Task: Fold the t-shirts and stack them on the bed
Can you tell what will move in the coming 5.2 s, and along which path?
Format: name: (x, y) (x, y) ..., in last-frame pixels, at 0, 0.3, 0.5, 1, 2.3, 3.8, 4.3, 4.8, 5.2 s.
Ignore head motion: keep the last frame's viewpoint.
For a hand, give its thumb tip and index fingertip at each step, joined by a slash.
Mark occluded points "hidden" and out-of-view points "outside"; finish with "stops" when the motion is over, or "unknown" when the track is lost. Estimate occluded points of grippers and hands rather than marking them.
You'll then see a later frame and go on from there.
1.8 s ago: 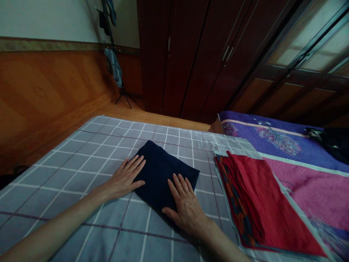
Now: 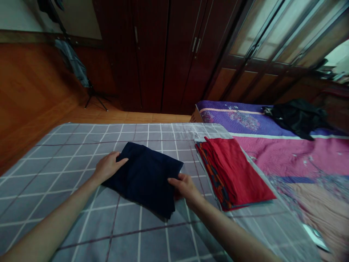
navy blue t-shirt: (146, 178) (147, 180) (160, 191) (252, 176) (234, 168) stops
left hand: (127, 157)/(121, 159) (130, 157)/(124, 158) (144, 156)/(140, 152) (236, 122)/(233, 119) (214, 139)/(218, 136) (226, 165)/(225, 154) stops
right hand: (167, 178)/(170, 182) (172, 183)/(170, 181) (191, 194)/(189, 189) (303, 205)/(296, 189) (263, 202)/(261, 199) (221, 143)/(227, 139) (233, 162)/(247, 154) (233, 175)/(235, 166) (248, 180)/(253, 173)

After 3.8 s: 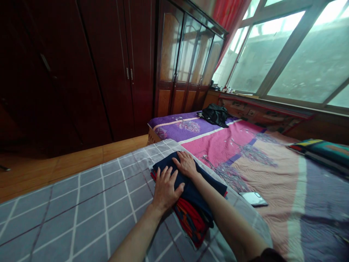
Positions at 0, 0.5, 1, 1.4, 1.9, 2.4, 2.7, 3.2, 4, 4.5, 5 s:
navy blue t-shirt: (192, 183) (192, 183) (192, 183) (192, 183) (190, 180) (191, 181) (191, 182) (191, 183) (191, 180) (192, 180) (193, 176)
red t-shirt: (191, 213) (191, 213) (191, 213) (191, 213) (191, 213) (191, 213) (191, 213) (191, 213) (184, 213) (188, 217) (168, 215)
orange and blue striped t-shirt: (187, 223) (187, 223) (187, 223) (187, 223) (187, 223) (187, 223) (187, 223) (187, 223) (178, 225) (185, 233) (165, 243)
left hand: (183, 184)/(179, 171) (183, 184)/(178, 171) (182, 185)/(178, 172) (182, 185)/(178, 172) (182, 184)/(179, 172) (182, 187)/(182, 177) (182, 186)/(182, 177) (182, 186)/(181, 176) (180, 184)/(179, 176) (180, 188)/(178, 176) outside
right hand: (173, 159)/(177, 152) (189, 174)/(196, 161) (191, 191)/(191, 179) (204, 188)/(205, 178) (207, 173)/(210, 176) (216, 179)/(215, 182) (218, 182)/(220, 186) (226, 194)/(224, 199) (202, 195)/(202, 192) (204, 194)/(202, 188) (197, 179)/(197, 166)

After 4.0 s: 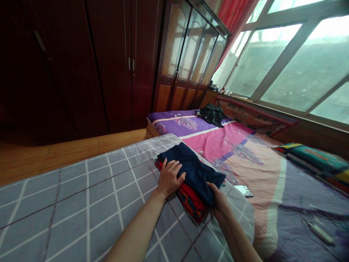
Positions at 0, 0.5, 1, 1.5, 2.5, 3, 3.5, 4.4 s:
navy blue t-shirt: (194, 170) (194, 170) (198, 166) (91, 158) hidden outside stops
red t-shirt: (191, 196) (192, 196) (180, 187) (74, 208) hidden hidden hidden hidden
orange and blue striped t-shirt: (189, 204) (189, 205) (181, 195) (85, 228) hidden hidden hidden hidden
left hand: (185, 173)/(184, 166) (185, 177)/(183, 166) outside/(55, 244) outside unknown
right hand: (204, 183)/(203, 181) (206, 182)/(204, 178) (202, 169)/(202, 158) (100, 149)/(105, 135) outside outside outside outside

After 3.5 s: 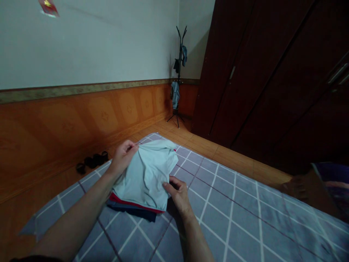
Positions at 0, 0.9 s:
left hand: (138, 147)/(137, 150) (164, 138)/(163, 137)
right hand: (164, 183)/(162, 180) (165, 185)/(165, 187)

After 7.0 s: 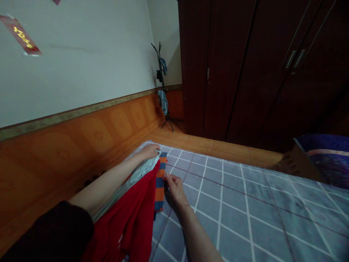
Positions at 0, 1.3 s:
red t-shirt: (131, 218) (142, 217)
pale blue t-shirt: (127, 186) (101, 203)

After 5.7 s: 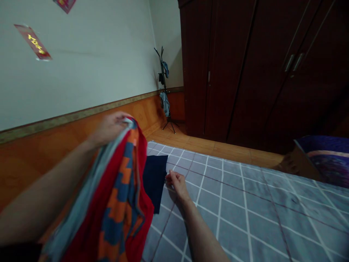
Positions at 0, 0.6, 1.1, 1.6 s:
red t-shirt: (143, 196) (122, 179) stops
orange and blue striped t-shirt: (121, 200) (152, 198) stops
red t-shirt: (98, 211) (137, 208) stops
pale blue t-shirt: (85, 204) (145, 182) stops
left hand: (147, 133)/(146, 131) (163, 158)/(166, 159) stops

